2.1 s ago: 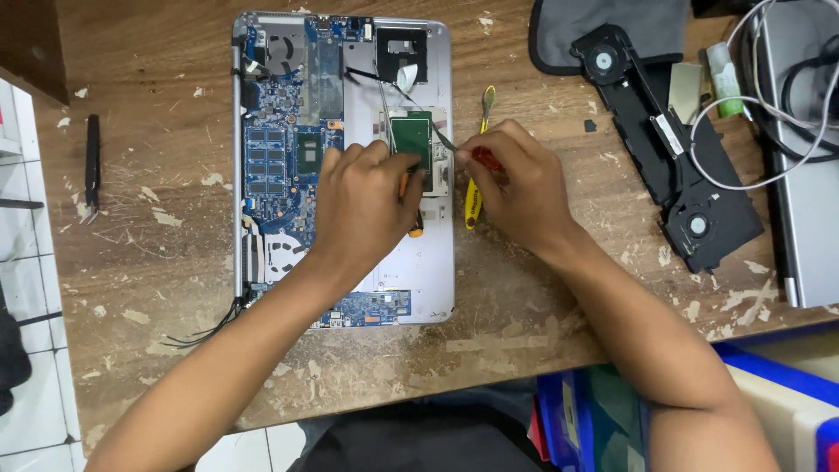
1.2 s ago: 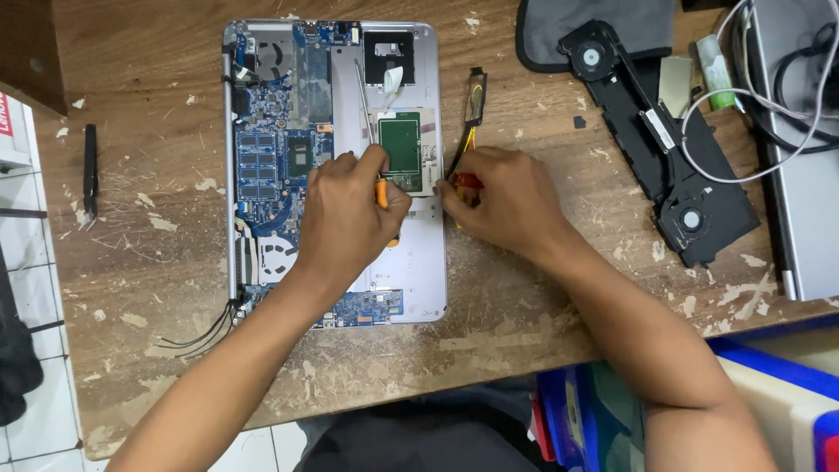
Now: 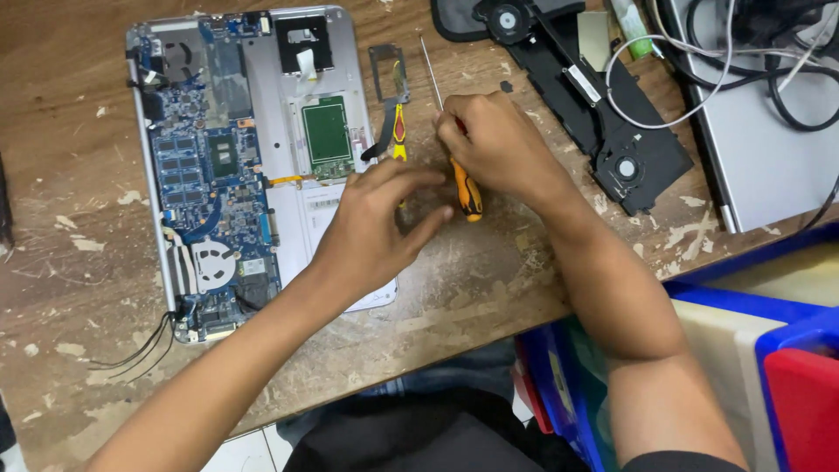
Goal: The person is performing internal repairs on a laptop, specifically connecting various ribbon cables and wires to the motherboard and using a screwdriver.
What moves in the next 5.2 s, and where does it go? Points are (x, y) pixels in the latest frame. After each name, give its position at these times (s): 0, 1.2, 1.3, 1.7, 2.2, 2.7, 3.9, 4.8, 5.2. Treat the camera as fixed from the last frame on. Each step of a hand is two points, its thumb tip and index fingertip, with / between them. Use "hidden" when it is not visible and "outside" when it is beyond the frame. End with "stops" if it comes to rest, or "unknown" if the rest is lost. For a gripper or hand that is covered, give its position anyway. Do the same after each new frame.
open silver laptop with blue motherboard: (257, 168) (215, 140) (210, 135) (206, 126) (197, 125) (196, 126) (186, 125) (192, 122) (189, 129)
small red screwdriver: (460, 126) (368, 175) (361, 174) (294, 164) (334, 182) (325, 190) (325, 193) (316, 210) (318, 204)
left hand: (438, 205)/(438, 182) (371, 260)/(355, 222) (365, 255)/(348, 218) (359, 251)/(336, 225) (345, 250)/(321, 234) (345, 252)/(314, 223) (341, 245)/(313, 209) (328, 253)/(310, 223) (313, 274)/(300, 204)
right hand: (438, 118)/(455, 141) (376, 188)/(337, 170) (368, 181)/(330, 158) (298, 176)/(278, 126) (329, 190)/(329, 142) (324, 199)/(321, 158) (324, 199)/(323, 156) (314, 224)/(311, 190) (315, 222)/(316, 187)

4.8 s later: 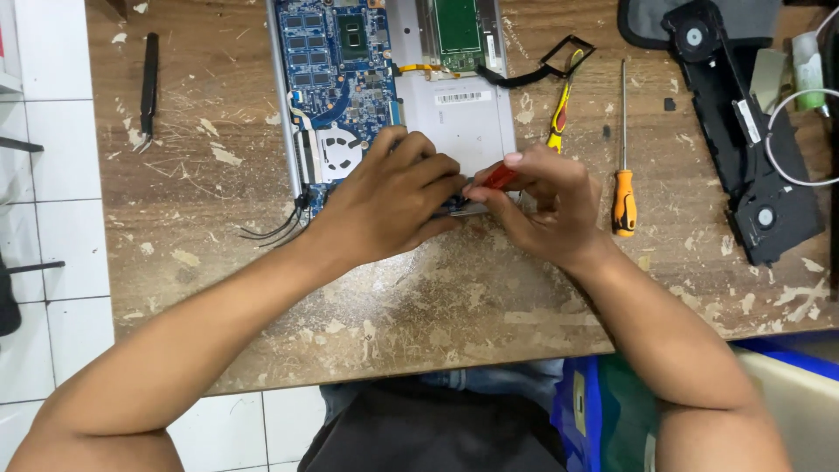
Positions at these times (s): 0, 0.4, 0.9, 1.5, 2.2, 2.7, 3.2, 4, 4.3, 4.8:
open silver laptop with blue motherboard: (392, 55) (390, 60) (391, 65) (398, 60) (408, 57) (406, 58) (403, 60) (407, 60) stops
small red screwdriver: (496, 180) (503, 173) (466, 188) (444, 193) (451, 190) (449, 191) (445, 191) (435, 210) (433, 200) (440, 206)
left hand: (460, 225)/(452, 190) (439, 242)/(452, 169) (405, 251)/(414, 190) (402, 245)/(414, 173) (402, 243)/(413, 178) (391, 214)/(412, 193) (406, 212)/(414, 212) (425, 213)/(440, 200) (435, 211)/(443, 203) (442, 214)/(451, 198)
right hand: (477, 192)/(510, 157) (480, 191)/(519, 156) (452, 206)/(481, 174) (434, 209)/(459, 178) (436, 204)/(463, 178) (433, 204)/(463, 177) (434, 204)/(457, 172) (423, 207)/(439, 190) (424, 203)/(441, 206) (421, 215)/(440, 204)

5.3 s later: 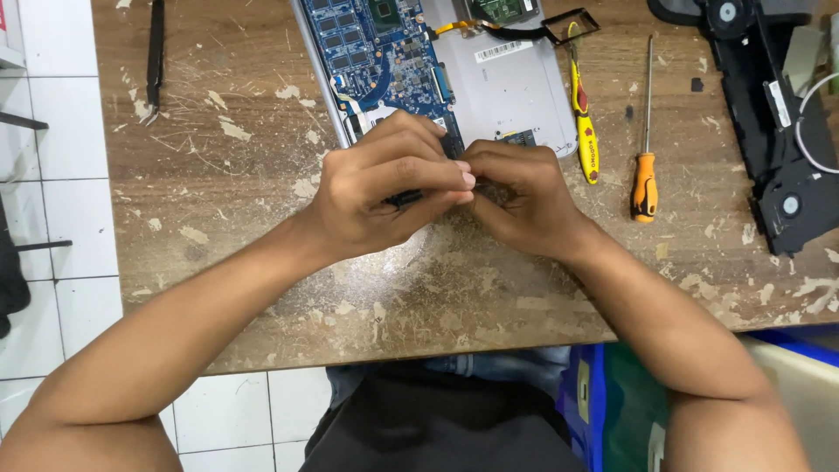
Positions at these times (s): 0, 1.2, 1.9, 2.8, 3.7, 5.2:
small red screwdriver: (464, 187) (433, 164) (436, 169) (443, 172) (454, 181) (452, 183)
yellow and red toothbrush: (581, 102) (579, 112) (612, 120) (618, 105) stops
left hand: (468, 201)/(467, 181) (441, 173)/(435, 153) (444, 178)/(437, 159) (445, 181)/(445, 161) (450, 184)/(461, 171) (449, 183)/(464, 169)
right hand: (449, 187)/(450, 188) (583, 137)/(588, 119) (594, 132)/(581, 68) (550, 107)/(563, 66) (433, 184)/(450, 176) (436, 181)/(461, 179)

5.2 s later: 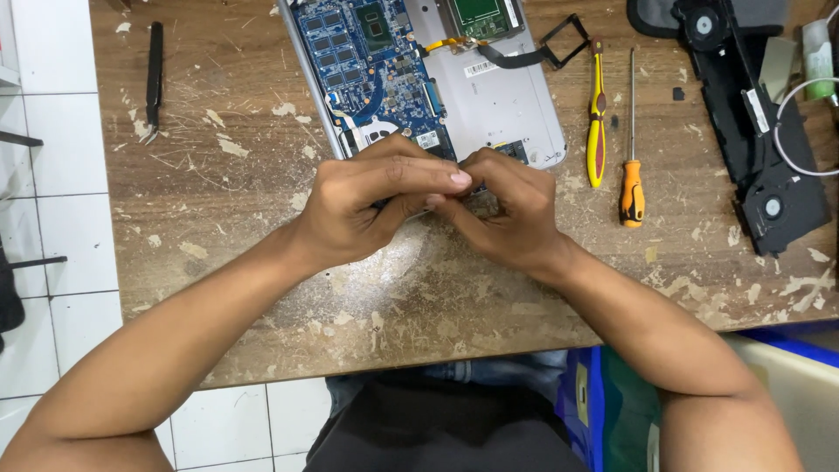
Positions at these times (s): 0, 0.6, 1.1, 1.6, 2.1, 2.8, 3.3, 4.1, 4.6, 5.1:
small red screwdriver: (446, 194) (459, 212) (462, 198) (458, 201) (454, 204) hidden hidden (456, 193) (451, 192) (446, 192)
left hand: (443, 195)/(456, 181) (465, 221)/(448, 211) (476, 202)/(451, 199) (467, 220)/(468, 214) (457, 219)/(464, 208) (455, 212)/(457, 205) (454, 223)/(459, 205) (457, 193)/(462, 200) (474, 214)/(462, 205) (455, 201)/(455, 192)
right hand: (429, 193)/(454, 189) (442, 205)/(440, 196) (445, 189)/(466, 200) (444, 202)/(451, 210) (449, 191)/(439, 191) (440, 197)/(425, 186) (442, 195)/(433, 186) (453, 196)/(436, 189) (430, 208)/(450, 199) (430, 206)/(421, 197)

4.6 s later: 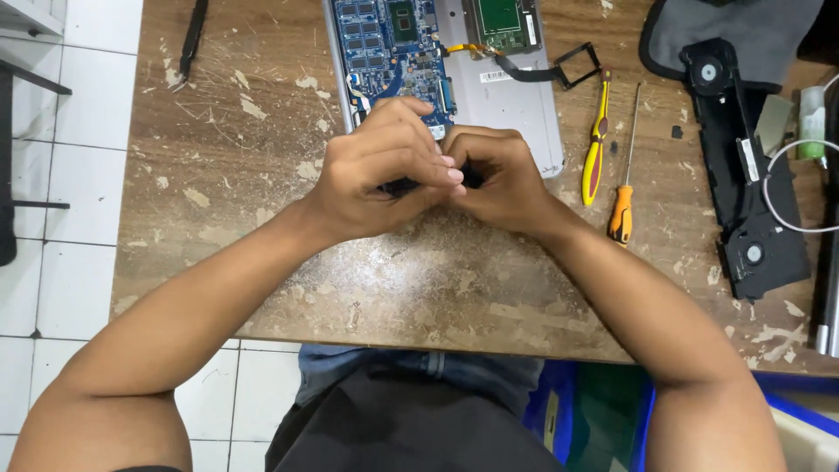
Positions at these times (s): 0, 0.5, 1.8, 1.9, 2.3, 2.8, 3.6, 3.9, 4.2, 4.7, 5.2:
left hand: (463, 198)/(454, 187) (448, 185)/(449, 175) (450, 187)/(448, 176) (453, 194)/(451, 180) (453, 190)/(455, 176) (456, 198)/(443, 183) (459, 199)/(445, 187) (445, 178)/(454, 169) (455, 192)/(448, 183) (448, 187)/(450, 182) (459, 197)/(442, 182)
right hand: (425, 191)/(445, 186) (426, 192)/(419, 182) (434, 191)/(432, 191) (429, 205)/(428, 191) (435, 186)/(438, 189) (430, 198)/(429, 185) (433, 189)/(453, 189) (438, 182)/(420, 182) (426, 202)/(428, 189) (436, 190)/(422, 188) (433, 186)/(429, 192)

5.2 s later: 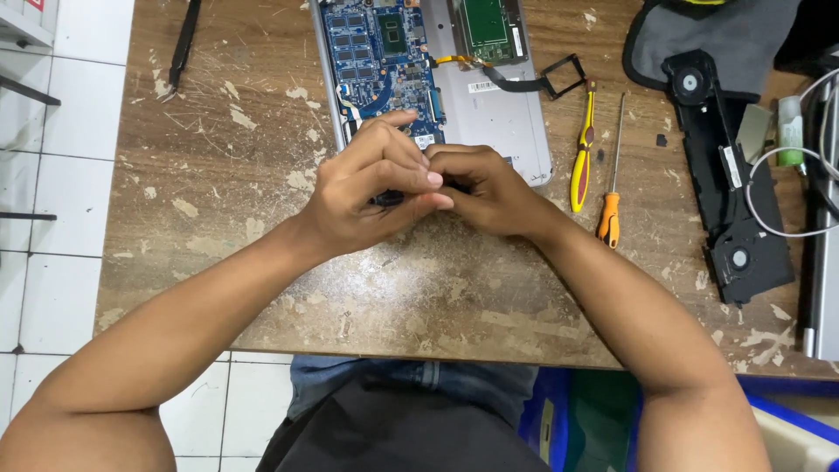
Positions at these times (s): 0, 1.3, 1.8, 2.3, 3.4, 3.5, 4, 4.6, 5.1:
small red screwdriver: (434, 190) (430, 183) (430, 184) (433, 191) (427, 179) (425, 177) (438, 162) (463, 140) (535, 166)
left hand: (448, 205)/(431, 190) (437, 188)/(435, 175) (435, 194)/(434, 177) (440, 196)/(432, 185) (435, 187)/(432, 174) (425, 188)/(433, 168) (410, 165)/(411, 166) (425, 174)/(428, 175) (467, 223)/(464, 220)
right hand: (422, 194)/(419, 200) (420, 194)/(430, 193) (419, 202)/(419, 189) (421, 201)/(414, 197) (424, 191)/(404, 190) (424, 192)/(408, 192) (430, 182)/(411, 174) (450, 185)/(457, 146) (530, 182)/(531, 157)

